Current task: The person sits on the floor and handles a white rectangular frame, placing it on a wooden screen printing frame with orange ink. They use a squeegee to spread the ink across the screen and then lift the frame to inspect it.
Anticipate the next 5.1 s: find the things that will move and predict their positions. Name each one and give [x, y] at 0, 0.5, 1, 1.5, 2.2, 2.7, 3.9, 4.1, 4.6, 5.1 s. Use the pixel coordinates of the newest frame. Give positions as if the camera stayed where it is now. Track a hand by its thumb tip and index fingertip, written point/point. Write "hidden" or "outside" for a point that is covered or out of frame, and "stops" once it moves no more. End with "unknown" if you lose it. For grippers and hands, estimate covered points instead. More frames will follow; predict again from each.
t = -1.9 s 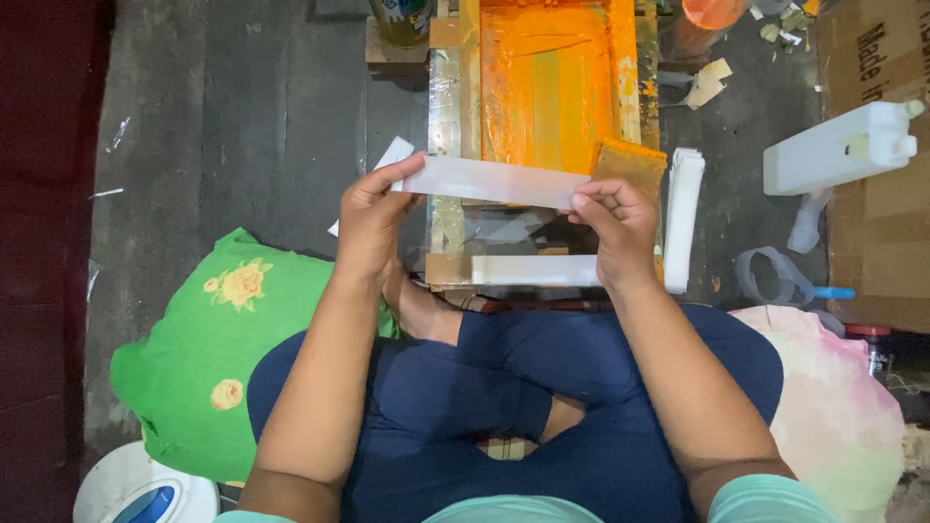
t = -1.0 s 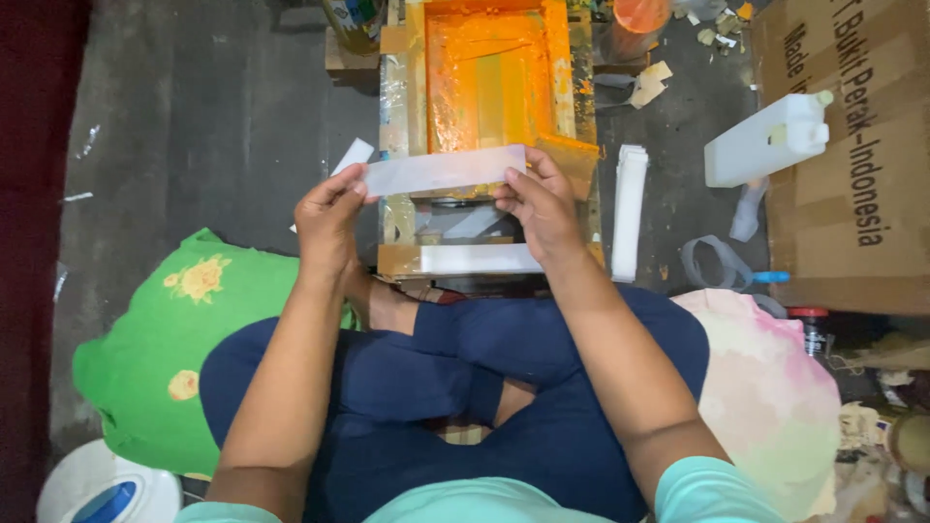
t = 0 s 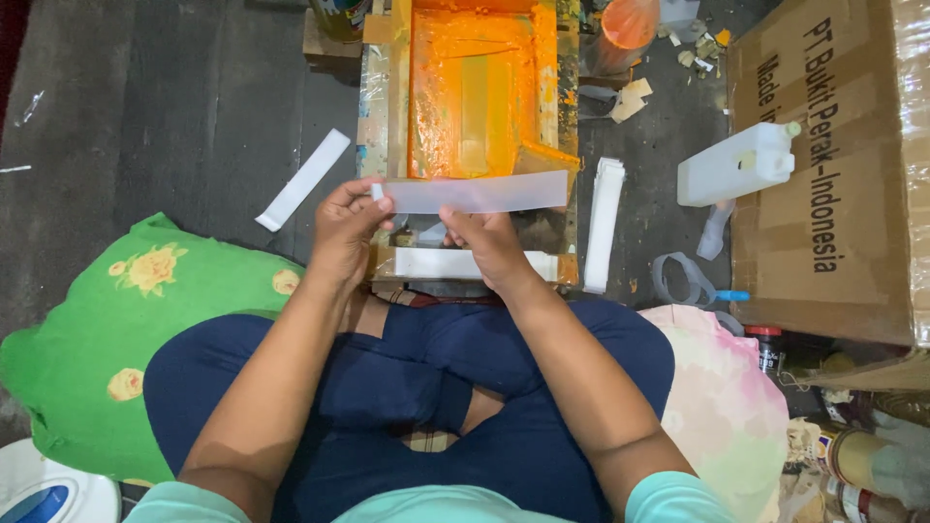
translucent white plastic strip: [471, 193] [489, 220] [501, 222] [505, 221] [459, 208] [422, 200] [384, 188] [385, 187] [387, 180] [379, 189]
left hand: [388, 203]/[377, 181] [409, 218]/[398, 211] [428, 226]/[415, 223] [430, 228]/[417, 223] [377, 191]/[380, 195] [342, 182]/[345, 183] [298, 172]/[305, 173] [299, 170]/[304, 174] [312, 165]/[311, 165] [355, 179]/[358, 157]
right hand: [440, 209]/[443, 209] [426, 215]/[420, 189] [430, 220]/[420, 193] [439, 218]/[427, 203] [455, 203]/[444, 190] [456, 200]/[447, 186] [466, 191]/[455, 178] [470, 189]/[461, 174] [473, 187]/[466, 174] [466, 194]/[462, 183]

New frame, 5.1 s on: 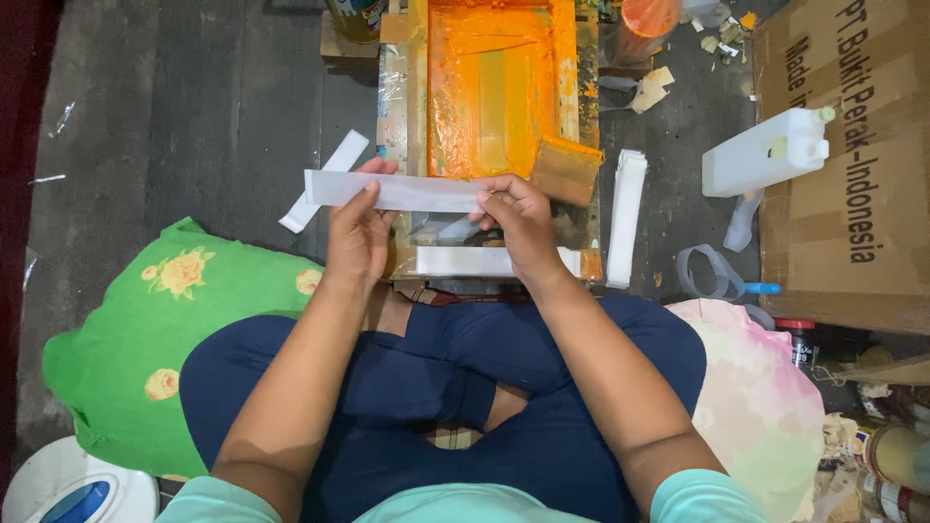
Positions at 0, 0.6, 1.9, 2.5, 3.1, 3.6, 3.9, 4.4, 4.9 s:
translucent white plastic strip: [395, 192] [373, 206] [400, 221] [384, 220] [388, 225] [400, 221] [409, 218] [428, 209] [448, 202]
left hand: [372, 182]/[375, 160] [425, 209]/[436, 180] [444, 215]/[464, 222] [440, 210]/[457, 217] [436, 206]/[452, 196] [436, 204]/[449, 192] [437, 205]/[448, 193] [437, 205]/[446, 187] [437, 206]/[446, 184]
right hand: [481, 195]/[477, 184] [461, 212]/[462, 207] [443, 240]/[443, 239] [450, 234]/[453, 235] [469, 208]/[469, 213] [482, 193]/[481, 198] [490, 184]/[488, 191] [509, 171]/[505, 178] [530, 162]/[523, 169]

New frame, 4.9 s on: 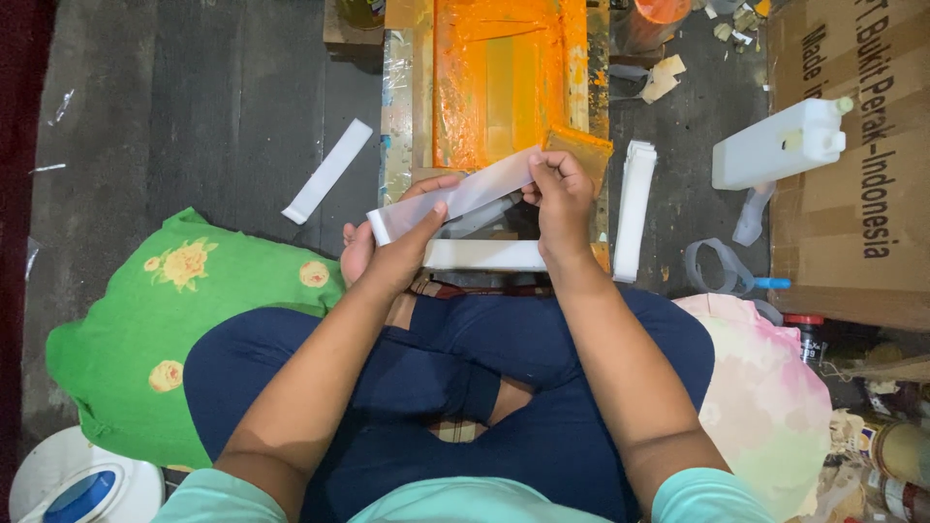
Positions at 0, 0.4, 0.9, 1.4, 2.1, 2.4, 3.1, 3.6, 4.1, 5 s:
translucent white plastic strip: [453, 198] [471, 191] [481, 187] [477, 184] [491, 170] [493, 175] [336, 221] [304, 168] [316, 182] [327, 192]
left hand: [442, 202]/[452, 180] [447, 199]/[458, 177] [447, 202]/[457, 177] [434, 197]/[438, 166] [407, 182]/[413, 165] [399, 182]/[405, 159] [289, 239]/[284, 222] [288, 210]/[291, 202] [299, 229]/[303, 214] [301, 230]/[293, 206]
right hand: [536, 158]/[530, 164] [555, 152]/[547, 158] [565, 149]/[560, 155] [560, 149]/[556, 154] [579, 147]/[575, 154] [574, 154]/[575, 160] [415, 213]/[413, 204] [333, 133]/[316, 118] [340, 137]/[342, 132] [360, 173]/[344, 143]

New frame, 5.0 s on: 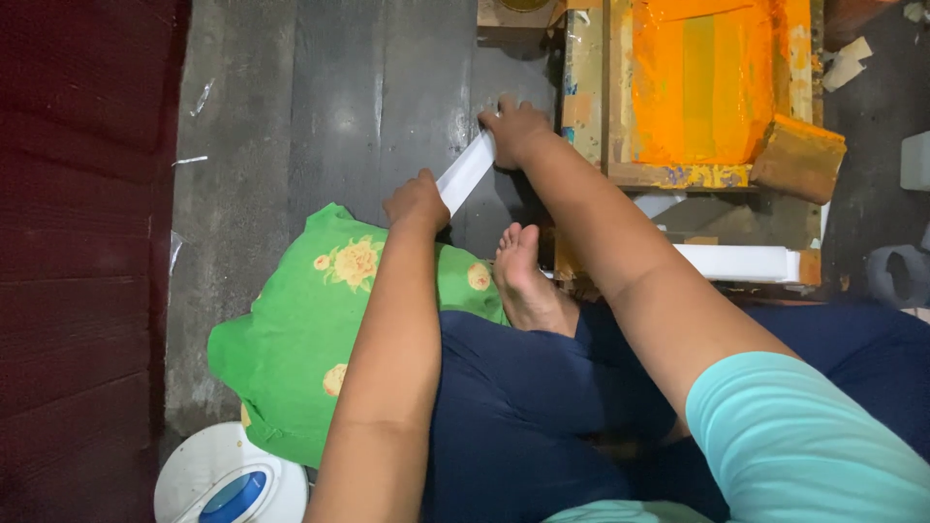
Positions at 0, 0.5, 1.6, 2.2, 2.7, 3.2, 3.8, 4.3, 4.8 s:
translucent white plastic strip: [466, 171] [467, 171] [470, 171] [471, 172] [472, 173] [472, 173] [489, 182] stops
left hand: [437, 212]/[427, 187] [450, 225]/[426, 189] [440, 222]/[426, 195] [449, 224]/[423, 191] [437, 212]/[428, 198] [446, 206]/[425, 191] [435, 183]/[417, 183] [504, 187]/[501, 155] [655, 269]/[647, 204]
right hand: [504, 151]/[484, 118] [508, 147]/[493, 119] [506, 144]/[496, 117] [510, 143]/[497, 114] [508, 150]/[496, 116] [505, 150]/[496, 114] [490, 142]/[480, 108] [606, 229]/[602, 177] [741, 244]/[789, 174]

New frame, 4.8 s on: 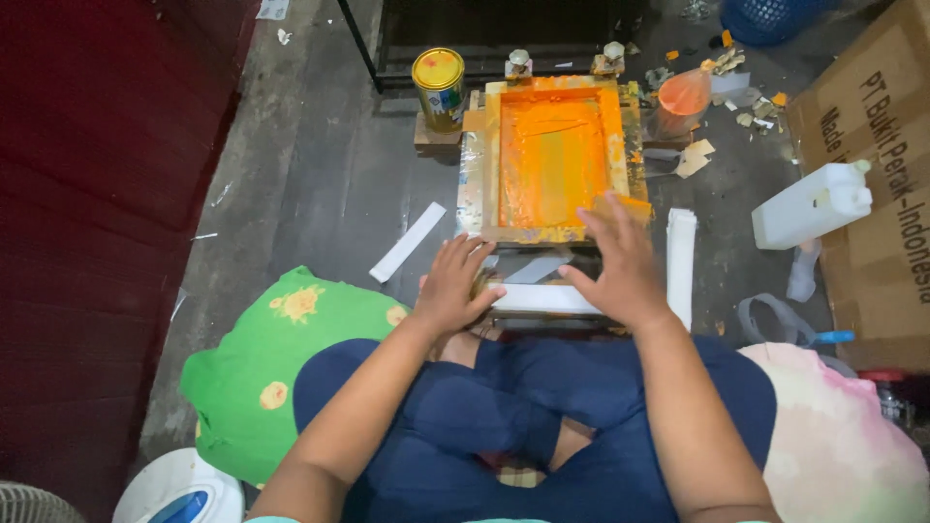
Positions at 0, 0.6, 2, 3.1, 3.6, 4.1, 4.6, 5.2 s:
left hand: [506, 291]/[494, 242] [520, 316]/[512, 251] [503, 314]/[509, 263] [504, 308]/[510, 271] [503, 305]/[508, 276] stops
right hand: [563, 268]/[577, 212] [549, 276]/[561, 222] [572, 263]/[572, 212] [565, 316]/[560, 272] [576, 307]/[567, 281] stops

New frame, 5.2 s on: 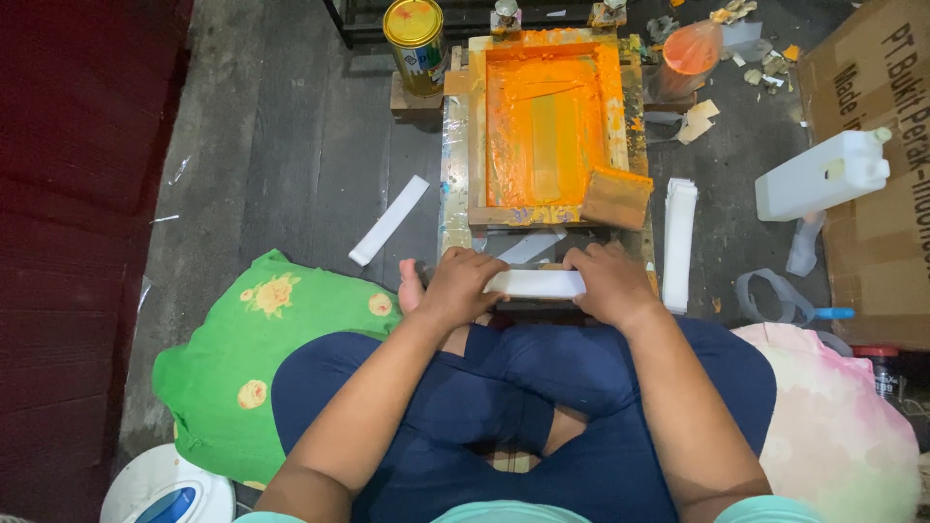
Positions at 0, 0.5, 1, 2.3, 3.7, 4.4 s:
translucent white plastic strip: [536, 282] [539, 281] [538, 282] [527, 233] [561, 262] [584, 286]
left hand: [501, 298]/[506, 269] [501, 298]/[507, 268] [504, 298]/[510, 267] [462, 238]/[459, 223] [493, 255]/[486, 243] [526, 282]/[519, 273]
right hand: [581, 296]/[573, 268] [565, 268]/[568, 244] [559, 278]/[559, 242] [548, 254]/[574, 209] [507, 287]/[516, 214] [520, 272]/[499, 239]

